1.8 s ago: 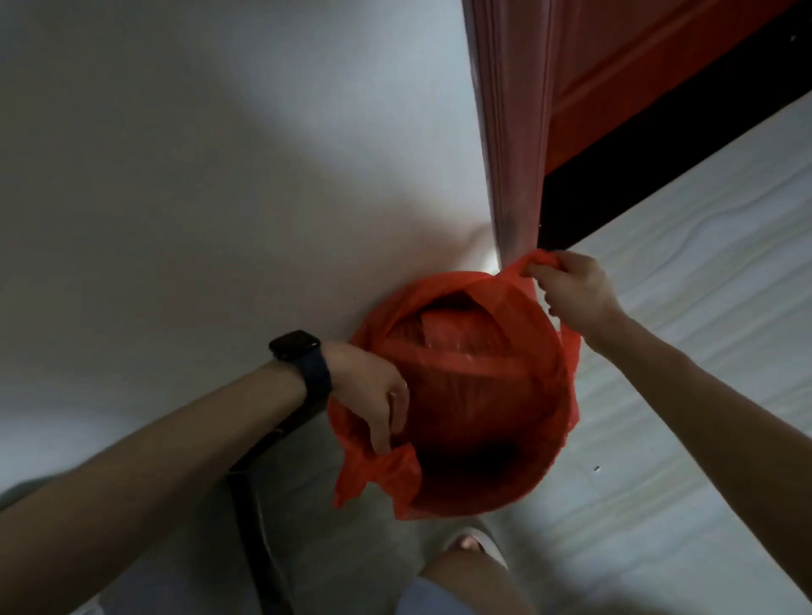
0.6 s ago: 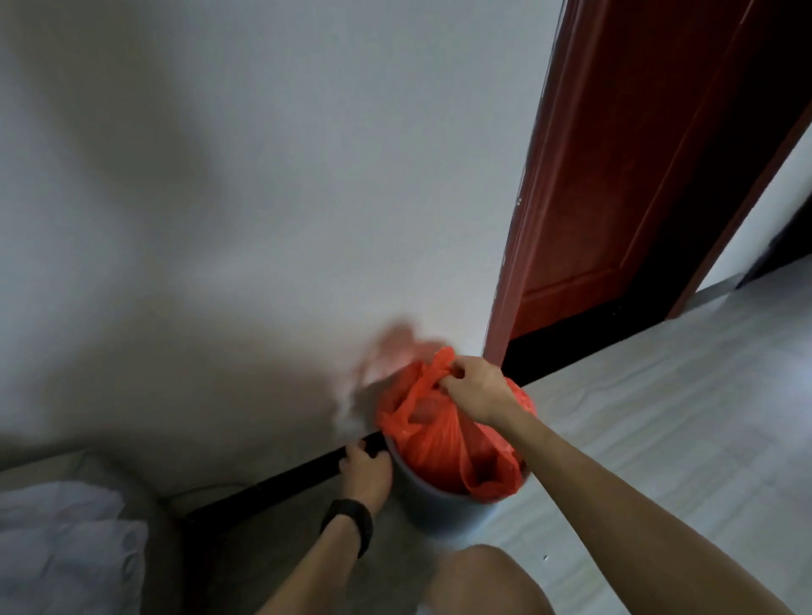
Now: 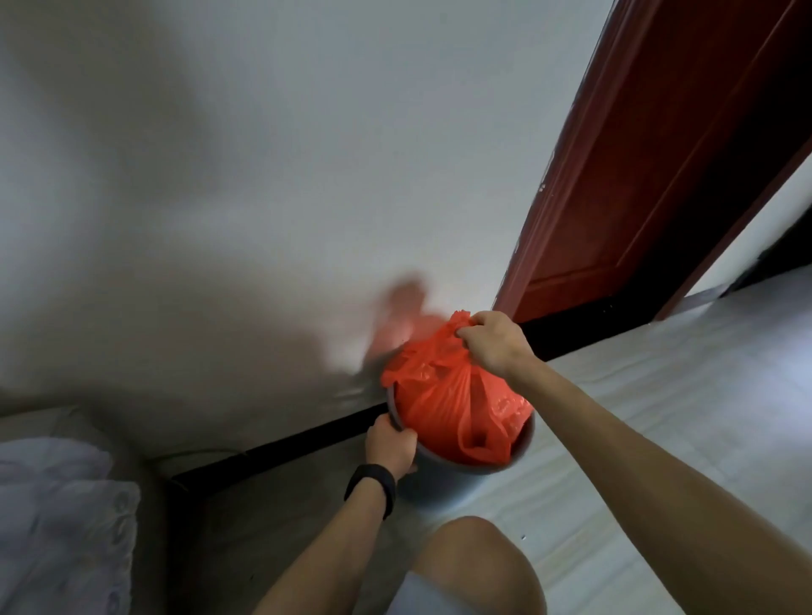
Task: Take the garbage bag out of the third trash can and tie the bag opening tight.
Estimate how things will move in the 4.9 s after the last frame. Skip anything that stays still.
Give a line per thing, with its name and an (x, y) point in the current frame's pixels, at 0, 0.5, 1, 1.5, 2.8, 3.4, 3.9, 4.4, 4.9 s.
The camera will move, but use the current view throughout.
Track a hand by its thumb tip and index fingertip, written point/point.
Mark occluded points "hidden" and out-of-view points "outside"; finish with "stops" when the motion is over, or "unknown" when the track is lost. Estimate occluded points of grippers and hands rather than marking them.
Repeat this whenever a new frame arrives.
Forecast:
red plastic garbage bag: (457, 399) (484, 389) (495, 405) (500, 352) (726, 554) (744, 550) (689, 541) (659, 546) (659, 541)
left hand: (413, 432)/(409, 419) (413, 425)/(410, 407) (410, 423)/(421, 418) (401, 436)/(410, 423) (689, 451)/(698, 470) outside/(803, 530) (736, 455)/(719, 436) (661, 450)/(679, 482) (679, 459)/(675, 477)
right hand: (462, 331)/(461, 342) (493, 285)/(482, 291) (553, 263)/(543, 262) (595, 162)/(590, 162) (802, 497)/(799, 491) outside (754, 521)/(744, 548) (720, 511)/(695, 517) (728, 514)/(712, 509)

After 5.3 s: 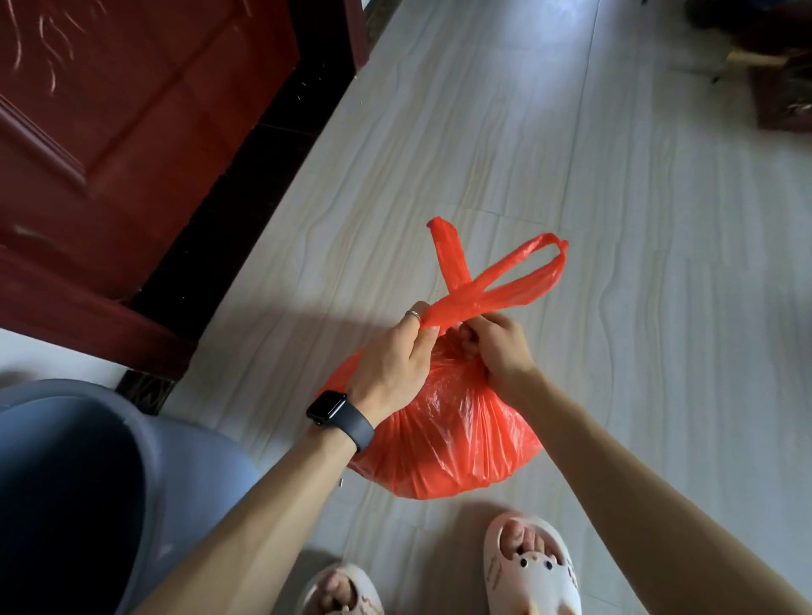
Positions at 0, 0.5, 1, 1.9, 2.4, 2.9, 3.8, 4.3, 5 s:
red plastic garbage bag: (438, 425) (437, 421) (433, 418) (444, 434) (448, 443) (425, 462) (449, 474) (445, 483) (403, 454)
left hand: (432, 320)/(436, 323) (446, 351)/(458, 331) (429, 333)/(427, 347) (443, 297)/(447, 306) (404, 321)/(425, 331) (349, 378)/(362, 380) (378, 371)/(386, 384) (375, 380)/(393, 390) (356, 304)/(370, 293)
right hand: (460, 316)/(461, 330) (476, 302)/(448, 326) (450, 347)/(449, 342) (451, 323)/(459, 314) (497, 361)/(494, 387) (566, 423)/(573, 474) (538, 288)/(506, 326) (540, 335)/(523, 368) (385, 415)/(398, 365)

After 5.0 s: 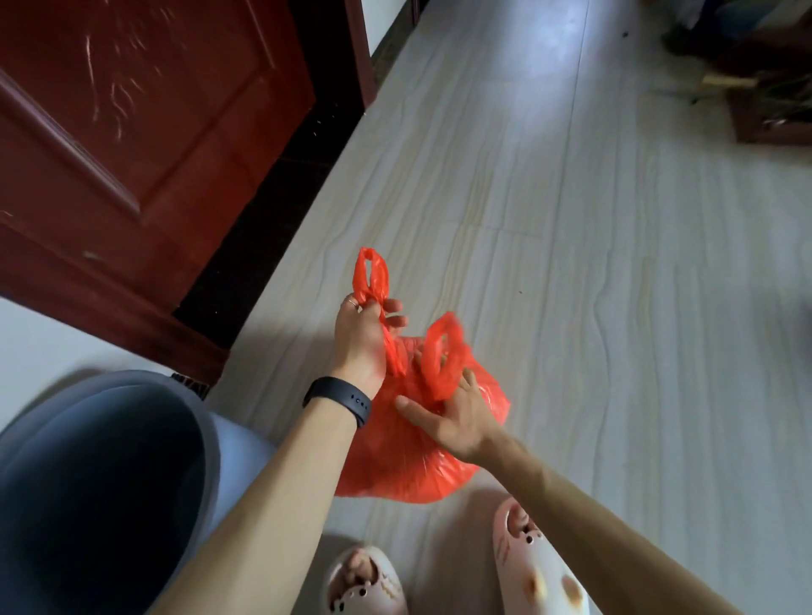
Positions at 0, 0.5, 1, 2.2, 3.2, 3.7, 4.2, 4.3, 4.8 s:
red plastic garbage bag: (416, 431) (409, 424) (414, 424) (406, 431) (437, 423) (438, 431) (438, 438) (440, 440) (445, 444)
left hand: (373, 305)/(385, 295) (366, 335)/(373, 350) (394, 359)/(391, 365) (418, 359)/(417, 352) (420, 346)/(422, 350) (381, 375)/(392, 363) (364, 398)/(381, 373) (386, 394)/(383, 388) (392, 393)/(385, 389)
right hand: (400, 398)/(410, 358) (431, 381)/(429, 397) (428, 367)/(417, 380) (427, 347)/(418, 362) (425, 343)/(440, 351) (432, 354)/(426, 362) (471, 389)/(491, 412) (468, 383)/(485, 402) (489, 378)/(499, 393)

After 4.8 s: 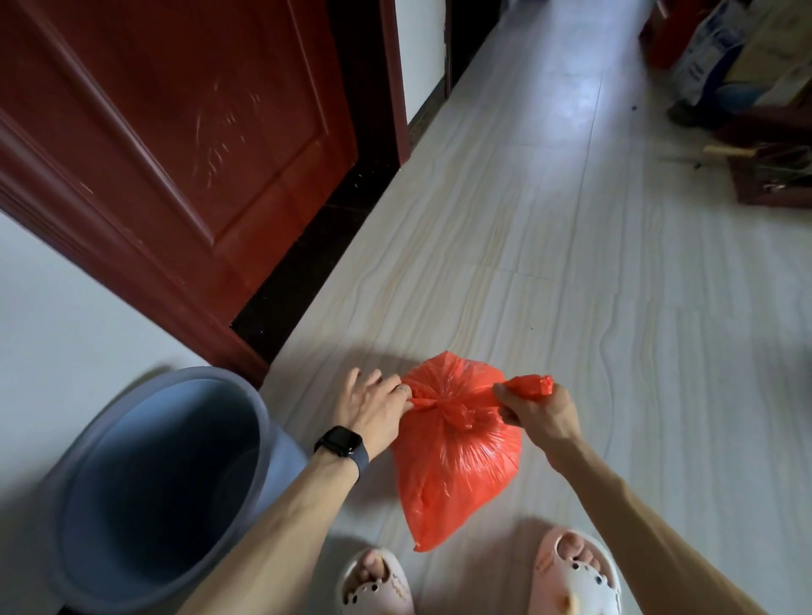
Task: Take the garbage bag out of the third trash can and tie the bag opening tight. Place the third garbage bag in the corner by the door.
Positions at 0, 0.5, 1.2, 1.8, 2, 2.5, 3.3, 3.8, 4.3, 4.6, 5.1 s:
red plastic garbage bag: (454, 444) (460, 431) (499, 322) hidden hidden hidden hidden hidden hidden hidden hidden
left hand: (411, 398)/(405, 396) (475, 429)/(455, 372) (432, 363)/(430, 352) unknown
right hand: (494, 388)/(502, 402) (508, 346)/(495, 342) (525, 307)/(518, 299) unknown

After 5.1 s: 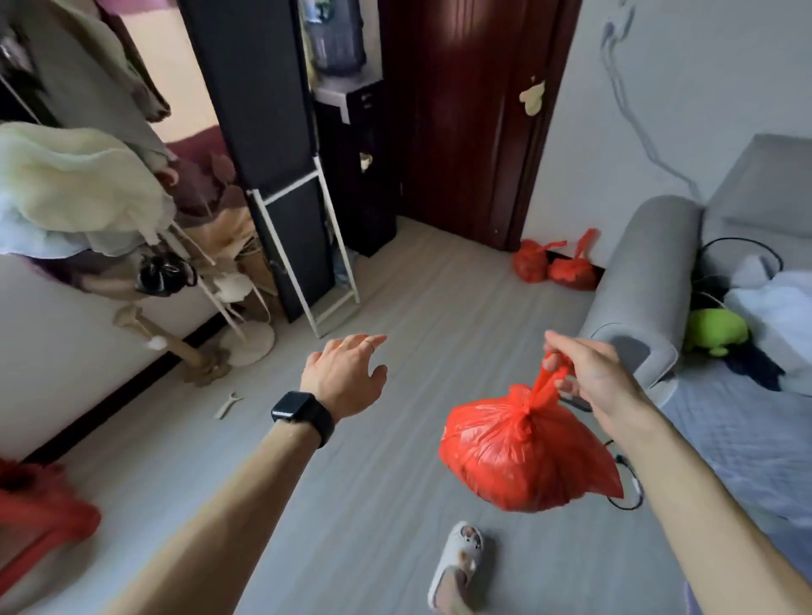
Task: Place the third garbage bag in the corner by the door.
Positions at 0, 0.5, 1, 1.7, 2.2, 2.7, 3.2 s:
red plastic garbage bag: (523, 453) (524, 284) (526, 199) (561, 160) (566, 164) (565, 214) (564, 249)
left hand: (384, 363)/(385, 330) (433, 236)/(430, 222) (472, 165)/(471, 165) (529, 142)/(530, 142) (549, 141)/(554, 137) (567, 160)/(580, 146) (563, 177)/(575, 157)
right hand: (545, 333)/(542, 352) (542, 221)/(538, 233) (556, 157)/(553, 165) (577, 144)/(575, 146) (580, 157)/(578, 167) (572, 212)/(572, 219) (571, 244)/(567, 259)

